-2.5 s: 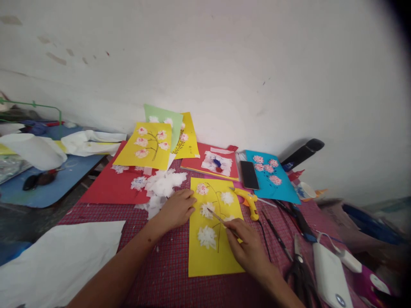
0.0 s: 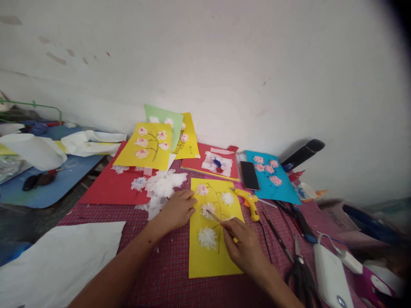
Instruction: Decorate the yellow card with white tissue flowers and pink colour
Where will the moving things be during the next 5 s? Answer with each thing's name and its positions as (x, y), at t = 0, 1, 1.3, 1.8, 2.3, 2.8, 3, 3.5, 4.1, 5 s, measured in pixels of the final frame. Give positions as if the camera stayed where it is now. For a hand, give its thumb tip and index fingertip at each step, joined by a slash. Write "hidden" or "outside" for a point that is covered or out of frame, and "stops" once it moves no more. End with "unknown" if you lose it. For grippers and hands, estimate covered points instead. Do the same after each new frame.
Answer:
thin wooden paintbrush: (221, 222) (223, 223) (222, 221) (223, 224) (225, 223) (225, 224) (224, 225) (224, 224) (227, 219) (228, 176)
right hand: (227, 229)/(221, 227) (230, 233)/(224, 230) (227, 230)/(221, 227) (229, 233)/(224, 231) (232, 232)/(225, 230) (231, 230)/(225, 230) (230, 231)/(224, 230) (232, 232)/(226, 232) (236, 228)/(230, 226) (230, 178)/(226, 177)

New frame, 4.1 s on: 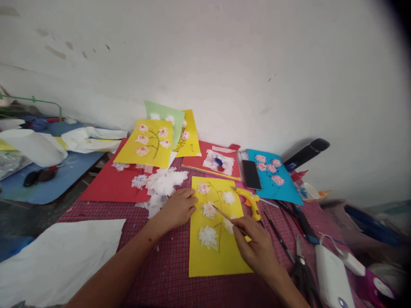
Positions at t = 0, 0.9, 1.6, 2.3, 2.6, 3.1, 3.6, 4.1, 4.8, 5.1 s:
thin wooden paintbrush: (228, 219) (229, 175) (228, 176) (222, 214) (219, 214) (227, 223) (226, 222) (227, 223) (223, 218) (220, 220)
right hand: (237, 228)/(232, 226) (232, 177)/(228, 176) (230, 178)/(226, 177) (229, 220)/(224, 221) (227, 220)/(222, 221) (236, 233)/(230, 231) (234, 231)/(229, 230) (236, 234)/(230, 230) (230, 227)/(224, 224) (228, 229)/(222, 227)

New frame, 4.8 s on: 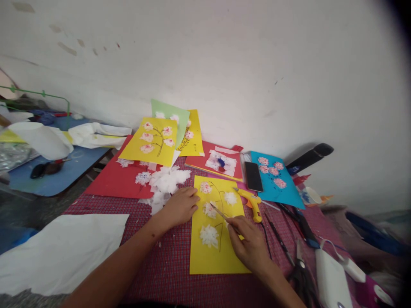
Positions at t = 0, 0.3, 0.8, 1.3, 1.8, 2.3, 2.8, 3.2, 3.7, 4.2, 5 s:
thin wooden paintbrush: (225, 217) (222, 219) (222, 222) (223, 223) (225, 224) (221, 226) (228, 228) (231, 231) (233, 223) (232, 222) (232, 175)
right hand: (232, 227)/(226, 224) (230, 228)/(224, 226) (230, 232)/(224, 229) (231, 235)/(223, 229) (232, 235)/(225, 230) (231, 238)/(223, 233) (237, 241)/(229, 235) (241, 243)/(234, 239) (240, 233)/(235, 229) (239, 230)/(234, 226) (234, 176)/(231, 176)

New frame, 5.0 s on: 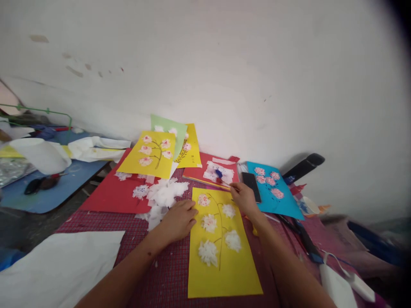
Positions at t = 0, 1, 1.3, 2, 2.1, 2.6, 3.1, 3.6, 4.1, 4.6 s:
thin wooden paintbrush: (230, 187) (226, 225) (230, 226) (234, 234) (235, 235) (235, 235) (216, 235) (212, 234) (213, 241) (215, 246)
right hand: (232, 187)/(229, 187) (233, 232)/(228, 232) (236, 232)/(232, 232) (243, 244)/(237, 241) (243, 244)/(237, 242) (242, 246)/(237, 243) (223, 244)/(215, 240) (217, 243)/(210, 238) (219, 252)/(211, 246) (223, 258)/(215, 252)

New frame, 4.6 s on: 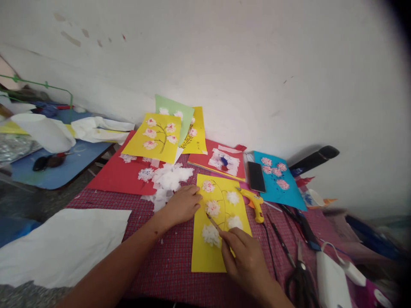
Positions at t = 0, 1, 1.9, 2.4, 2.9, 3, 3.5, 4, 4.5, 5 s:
thin wooden paintbrush: (219, 229) (224, 230) (228, 233) (234, 234) (232, 232) (234, 234) (237, 232) (237, 230) stops
right hand: (227, 241)/(219, 235) (231, 242)/(223, 235) (236, 246)/(227, 238) (242, 249)/(235, 240) (239, 246)/(232, 238) (241, 249)/(235, 240) (244, 247)/(238, 239) (242, 242)/(237, 235) stops

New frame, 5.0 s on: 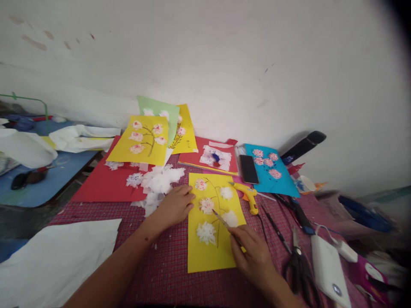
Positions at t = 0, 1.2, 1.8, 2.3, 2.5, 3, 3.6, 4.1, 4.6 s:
thin wooden paintbrush: (227, 226) (221, 218) (230, 172) (225, 170) (229, 169) (227, 216) (220, 217) stops
right hand: (236, 239)/(228, 232) (228, 229)/(221, 225) (234, 174)/(231, 173) (228, 171)/(225, 171) (231, 171)/(228, 169) (236, 226)/(230, 224) (228, 225)/(221, 223) stops

